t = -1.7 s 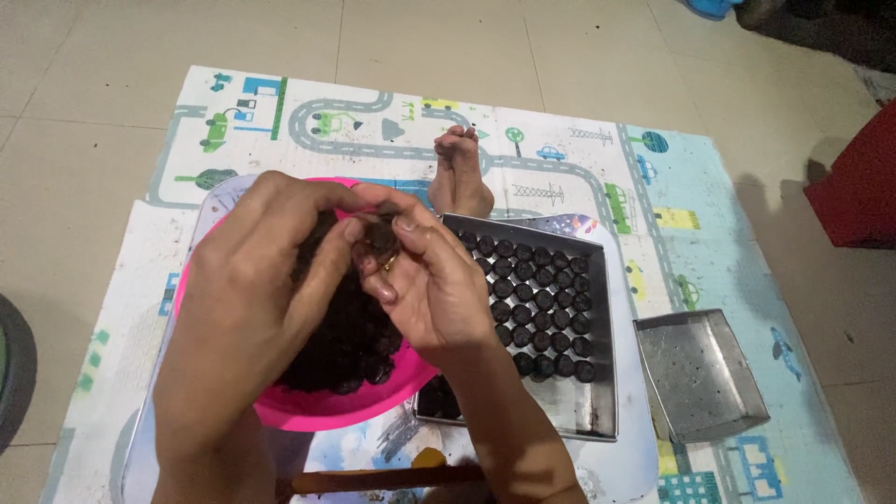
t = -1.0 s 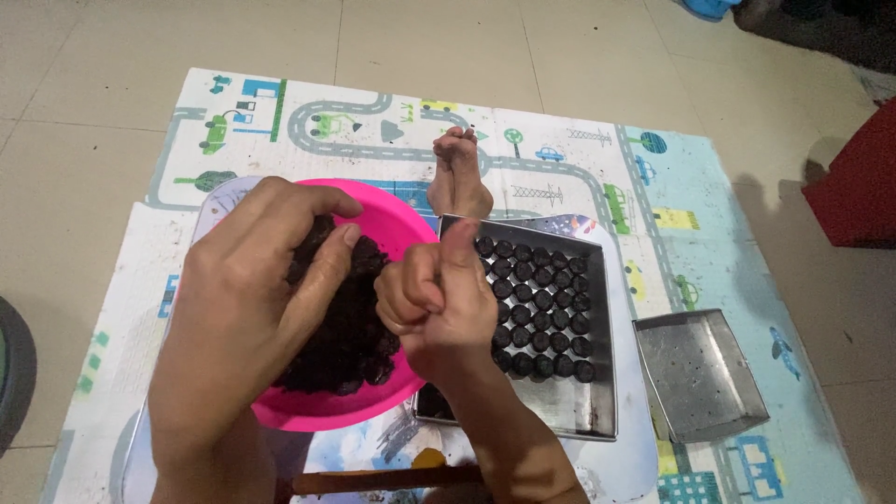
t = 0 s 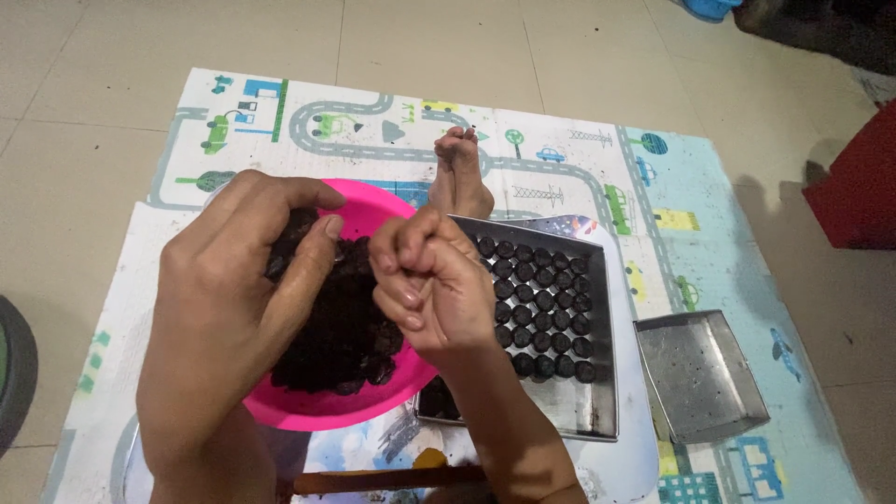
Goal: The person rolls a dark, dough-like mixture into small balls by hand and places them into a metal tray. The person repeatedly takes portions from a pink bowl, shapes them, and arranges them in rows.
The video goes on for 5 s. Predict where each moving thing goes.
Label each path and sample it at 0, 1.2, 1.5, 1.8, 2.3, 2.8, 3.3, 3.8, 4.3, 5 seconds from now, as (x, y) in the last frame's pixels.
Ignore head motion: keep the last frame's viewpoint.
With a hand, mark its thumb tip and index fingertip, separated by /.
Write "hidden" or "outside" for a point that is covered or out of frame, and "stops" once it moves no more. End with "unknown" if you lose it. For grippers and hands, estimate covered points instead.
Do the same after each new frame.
small dark dough ball: hidden hidden (402, 253) (389, 248) (368, 239) (389, 249) (392, 237) (375, 255) stops
handful of dark dough: (290, 241) (297, 243) (298, 245) (294, 243) (292, 242) (293, 242) (298, 243) (296, 239) (292, 245) (328, 268)
left hand: (329, 219)/(332, 208) (337, 223)/(339, 212) (340, 224)/(343, 209) (334, 224)/(334, 210) (333, 223)/(338, 207) (336, 220)/(334, 210) (337, 223)/(340, 205) (333, 220)/(336, 205) (331, 226)/(340, 191) (383, 282)/(388, 223)
right hand: (398, 262)/(413, 255) (428, 214)/(406, 235) (405, 230)/(381, 203) (464, 212)/(451, 170) (354, 253)/(352, 214) (373, 250)/(356, 254) (369, 247)/(357, 204) (366, 260)/(352, 228) (356, 267)/(353, 242) (385, 240)/(358, 223)

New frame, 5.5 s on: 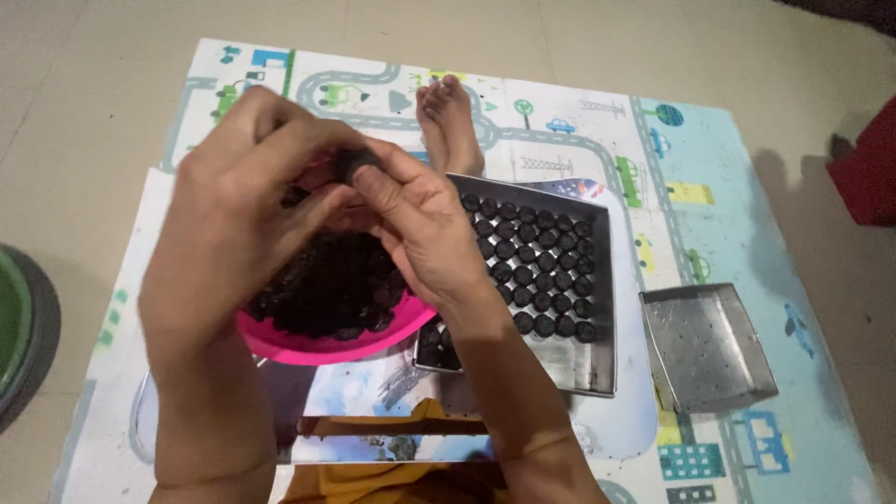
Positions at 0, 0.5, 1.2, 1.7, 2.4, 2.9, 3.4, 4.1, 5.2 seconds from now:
small dark dough ball: (357, 167) (382, 162) (375, 144) (388, 145) (381, 154) (388, 154) (387, 148) (379, 158) (377, 138)
handful of dark dough: (305, 177) (309, 144) (297, 130) (315, 136) hidden hidden hidden hidden hidden
left hand: (350, 179)/(353, 135) (373, 180)/(378, 139) (364, 157)/(358, 122) (369, 163)/(377, 121) (366, 158)/(363, 126) (374, 154)/(370, 124) (373, 153)/(368, 129) (374, 154)/(378, 124) (362, 140)/(370, 112)
right hand: (362, 176)/(342, 140) (382, 164)/(375, 123) (387, 150)/(380, 130) (390, 157)/(399, 113) (406, 147)/(395, 116) (385, 166)/(404, 136) (383, 160)/(399, 120) (388, 155)/(381, 139) (394, 151)/(392, 109)

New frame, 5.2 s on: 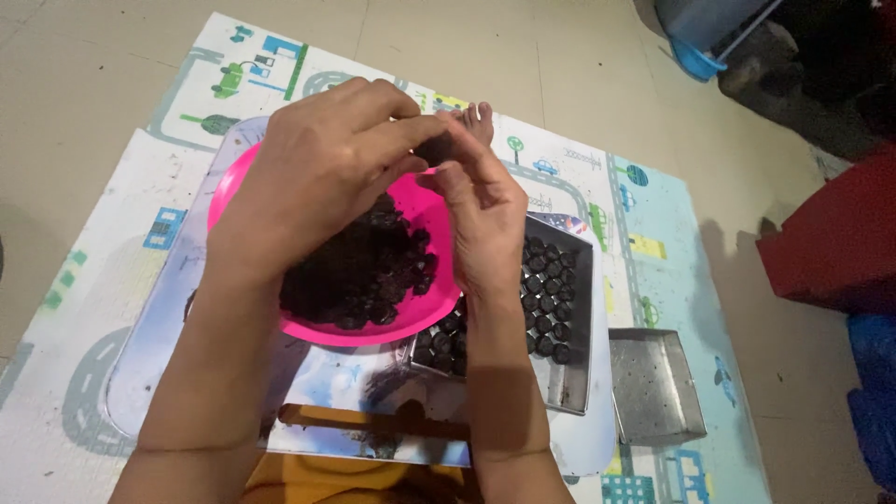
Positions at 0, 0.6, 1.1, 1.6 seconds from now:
small dark dough ball: (435, 147) (428, 156) (399, 142) (407, 146)
left hand: (425, 146)/(443, 124) (431, 165)/(423, 139) (399, 160)/(401, 126) (390, 155)/(415, 120)
right hand: (447, 162)/(446, 125) (441, 150)/(436, 139) (407, 143)/(412, 122) (412, 146)/(410, 142)

